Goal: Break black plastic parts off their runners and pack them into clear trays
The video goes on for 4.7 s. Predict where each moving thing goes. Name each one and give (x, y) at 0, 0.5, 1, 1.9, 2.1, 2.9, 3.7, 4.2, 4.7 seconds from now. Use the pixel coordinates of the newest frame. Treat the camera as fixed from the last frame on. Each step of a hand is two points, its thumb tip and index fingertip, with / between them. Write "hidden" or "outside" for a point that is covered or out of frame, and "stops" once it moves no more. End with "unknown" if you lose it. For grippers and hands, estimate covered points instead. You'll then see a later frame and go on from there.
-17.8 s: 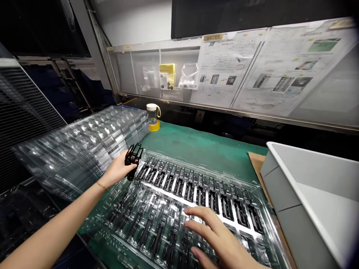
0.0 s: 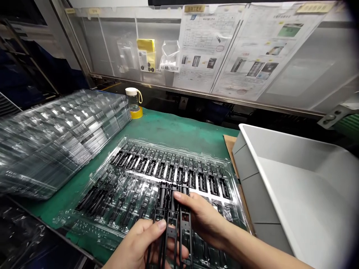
bunch of black plastic parts: (172, 222) (173, 221) (174, 222) (184, 224) (184, 226) (165, 222) (164, 220) (164, 222) (164, 225)
left hand: (173, 220)/(181, 240) (172, 218)/(183, 242) (171, 221)/(184, 243) (177, 230)/(181, 231) (176, 227)/(179, 219) (174, 229)/(174, 213) (172, 232)/(172, 214) (174, 238)/(175, 221) unknown
right hand: (176, 192)/(166, 201) (175, 192)/(172, 211) (175, 192)/(172, 211) (172, 242)/(166, 236) (174, 240)/(167, 235) (188, 184)/(182, 175) (178, 197)/(174, 181) (179, 202)/(174, 181) (179, 203)/(175, 180)

